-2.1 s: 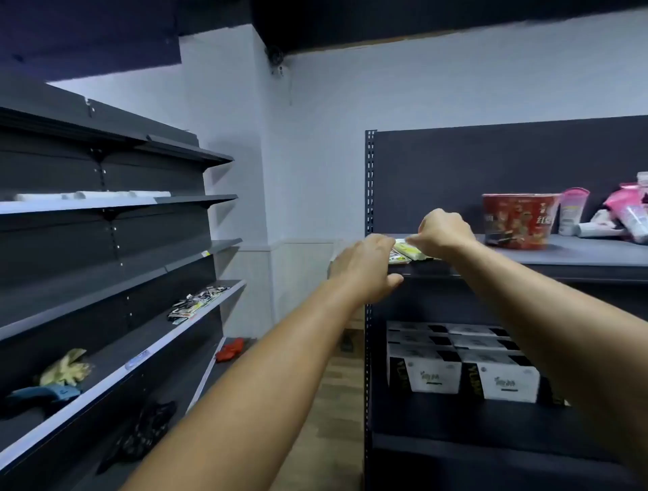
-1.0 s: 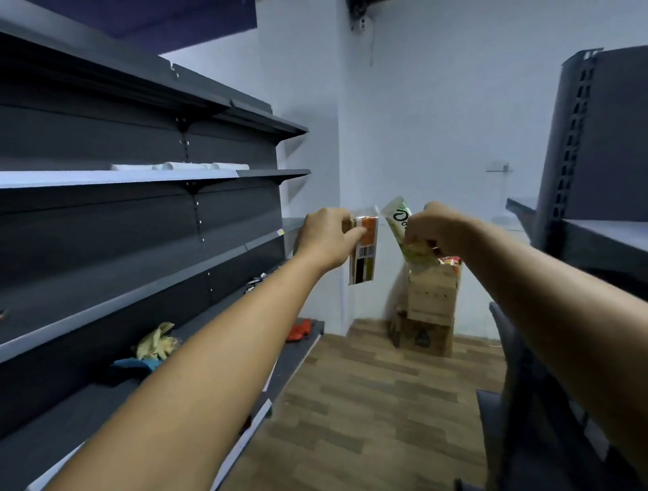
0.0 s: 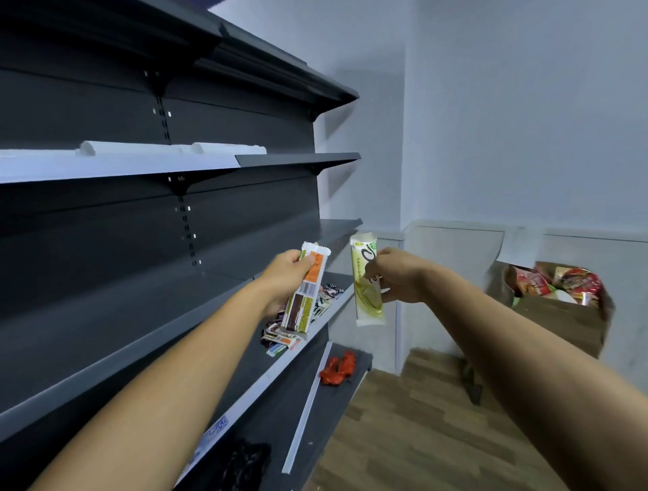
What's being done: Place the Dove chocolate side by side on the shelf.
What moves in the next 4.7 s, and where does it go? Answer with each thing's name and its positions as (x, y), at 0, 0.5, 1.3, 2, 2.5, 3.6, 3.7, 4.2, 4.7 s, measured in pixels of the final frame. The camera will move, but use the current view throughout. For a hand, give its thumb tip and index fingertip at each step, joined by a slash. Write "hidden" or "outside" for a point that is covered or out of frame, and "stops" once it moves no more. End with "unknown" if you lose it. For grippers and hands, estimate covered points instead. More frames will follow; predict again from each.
white and orange Dove bar: (306, 289) (334, 238) (295, 214) (268, 225) (248, 239) (227, 252) (226, 252) (225, 253) (217, 256)
yellow-green Dove bar: (368, 279) (370, 238) (319, 219) (286, 221) (268, 233) (259, 238) (258, 239) (256, 241) (253, 241)
left hand: (314, 255)/(318, 268) (342, 220)/(341, 223) (291, 215)/(292, 204) (266, 233)/(259, 224) (246, 246)/(240, 237) (225, 256)/(218, 250) (225, 256)/(219, 250) (222, 257)/(219, 252) (215, 263)/(211, 257)
right hand: (361, 274)/(362, 266) (354, 238)/(357, 237) (309, 221)/(306, 219) (277, 222)/(274, 219) (261, 237)/(257, 233) (261, 240)/(247, 236) (260, 241)/(246, 237) stops

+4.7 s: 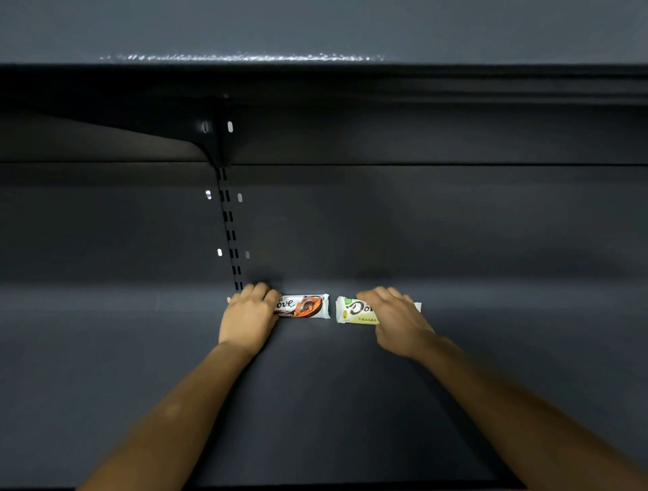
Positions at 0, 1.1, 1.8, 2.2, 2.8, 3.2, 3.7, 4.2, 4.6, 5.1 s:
white and orange Dove bar: (290, 306) (277, 307) stops
yellow-green Dove bar: (379, 312) (360, 311) (357, 314) (361, 311) (367, 307) (363, 306) stops
left hand: (271, 319)/(273, 303) (299, 318)/(299, 294) (328, 334)/(333, 310) (331, 333)/(333, 309) (340, 339)/(343, 311) (335, 329)/(339, 306) (304, 301)/(302, 296) (296, 329)/(302, 311) (301, 329)/(303, 315) (390, 372)/(380, 342)
right hand: (385, 320)/(357, 292) (369, 317)/(345, 289) (373, 325)/(356, 294) (398, 326)/(393, 293) (404, 314)/(393, 296) (396, 308)/(390, 293) (400, 316)/(397, 299) (381, 310)/(391, 296) (378, 310)/(389, 291) (425, 374)/(428, 346)

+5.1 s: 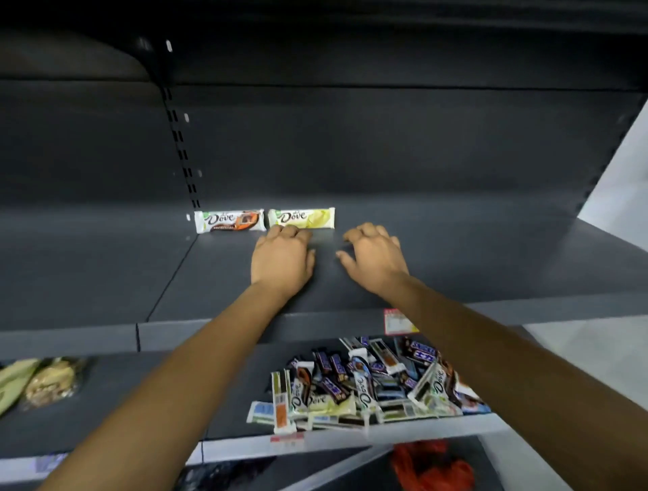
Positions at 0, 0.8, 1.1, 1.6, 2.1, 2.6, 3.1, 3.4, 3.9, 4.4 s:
white and orange Dove bar: (280, 402) (283, 388) (284, 385) (282, 388) (313, 373) (364, 406) (407, 339) (363, 285) (257, 237) (231, 221)
white and blue Dove bar: (362, 382) (362, 382) (362, 382) (360, 381) (359, 366) (421, 391) (481, 327) (443, 272) (345, 228) (316, 221)
left hand: (312, 247)/(307, 230) (316, 387)/(314, 372) (288, 396)/(275, 387) (293, 398)/(274, 395) (306, 389)/(301, 377) (373, 420)/(364, 388) (399, 361)/(399, 315) (365, 313)/(352, 271) (257, 254)/(261, 226) (238, 235)/(236, 214)
right hand: (339, 249)/(345, 233) (377, 386)/(378, 380) (373, 377)/(378, 379) (356, 386)/(373, 367) (361, 381)/(373, 356) (422, 405)/(420, 366) (491, 347)/(485, 304) (459, 292)/(455, 252) (361, 244)/(353, 216) (328, 235)/(320, 212)

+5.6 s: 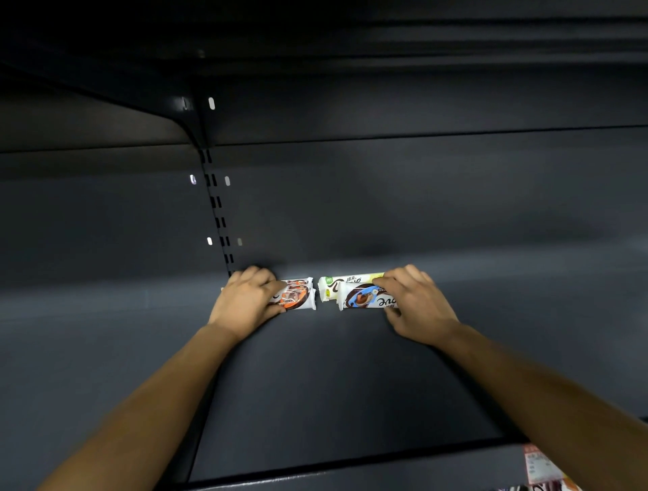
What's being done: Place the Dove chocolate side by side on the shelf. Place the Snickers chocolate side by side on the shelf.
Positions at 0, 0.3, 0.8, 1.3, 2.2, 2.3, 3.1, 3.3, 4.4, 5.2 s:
white and blue Dove bar: (376, 297) (379, 296) (408, 279) (449, 277) (450, 269) (447, 273) (429, 278) (433, 278) stops
left hand: (278, 319)/(278, 291) (282, 315)/(281, 288) (370, 284)/(361, 265) (422, 265)/(428, 265) (451, 286)/(445, 258) (439, 292)/(432, 255) (384, 292)/(383, 277) (383, 296)/(383, 281) (448, 314)/(434, 297) outside
right hand: (392, 311)/(378, 283) (393, 312)/(381, 284) (423, 293)/(414, 264) (474, 281)/(457, 249) (458, 280)/(461, 253) (459, 288)/(461, 260) (442, 295)/(439, 269) (448, 291)/(441, 268) (479, 319)/(471, 300) outside

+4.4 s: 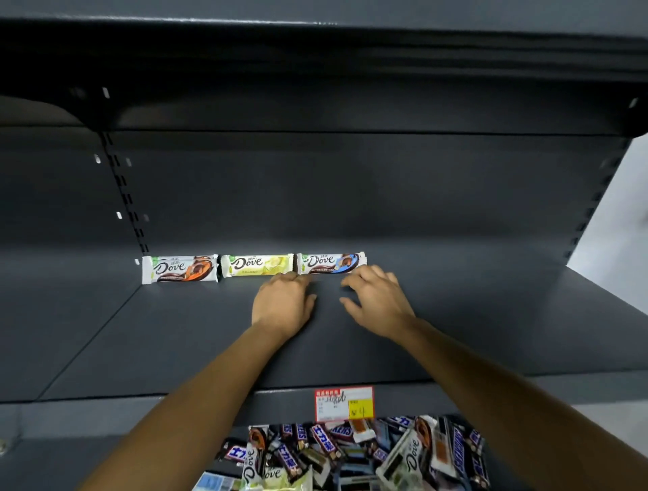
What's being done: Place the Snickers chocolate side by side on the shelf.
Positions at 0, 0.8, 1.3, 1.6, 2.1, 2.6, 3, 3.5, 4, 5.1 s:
white and orange Dove bar: (253, 456) (249, 460) (247, 462) (254, 448) (261, 449) (260, 477) (257, 463) (239, 339) (185, 298) (181, 274)
brown Snickers bar: (324, 440) (324, 440) (324, 440) (324, 440) (286, 459) (291, 486) (298, 480) (291, 340) (232, 302) (190, 265)
left hand: (314, 289)/(311, 275) (266, 481)/(271, 472) (251, 473)/(237, 460) (260, 461)/(241, 472) (261, 469)/(244, 473) outside/(243, 475) outside/(230, 453) (190, 366)/(201, 329) (147, 324)/(157, 295) (159, 283)/(164, 260)
right hand: (341, 296)/(342, 280) (299, 479)/(301, 467) (297, 467)/(304, 457) (283, 462)/(299, 445) (291, 465)/(301, 443) (301, 485)/(306, 441) (302, 463)/(314, 424) (303, 338)/(308, 303) (251, 305)/(250, 282) (205, 276)/(215, 260)

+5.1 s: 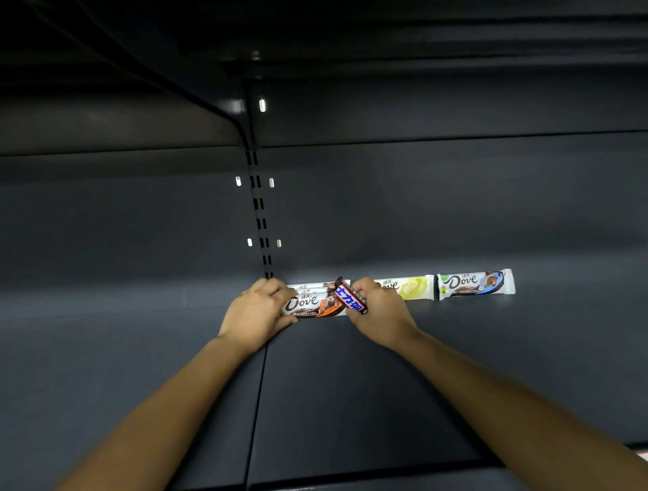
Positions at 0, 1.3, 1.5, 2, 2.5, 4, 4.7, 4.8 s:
brown Snickers bar: (349, 298) (436, 294) (482, 291) (573, 284) (575, 285) (558, 293) (535, 283) (535, 282)
left hand: (297, 317)/(295, 290) (403, 304)/(405, 272) (470, 301)/(461, 267) (559, 286)/(557, 279) (564, 281)/(557, 276) (531, 288)/(539, 288) (504, 284)/(505, 282) (507, 282)/(507, 281)
right hand: (347, 306)/(352, 288) (444, 301)/(437, 280) (492, 301)/(485, 280) (580, 280)/(580, 271) (582, 278)/(586, 271) (570, 302)/(564, 284) (545, 289)/(541, 275) (545, 288)/(542, 274)

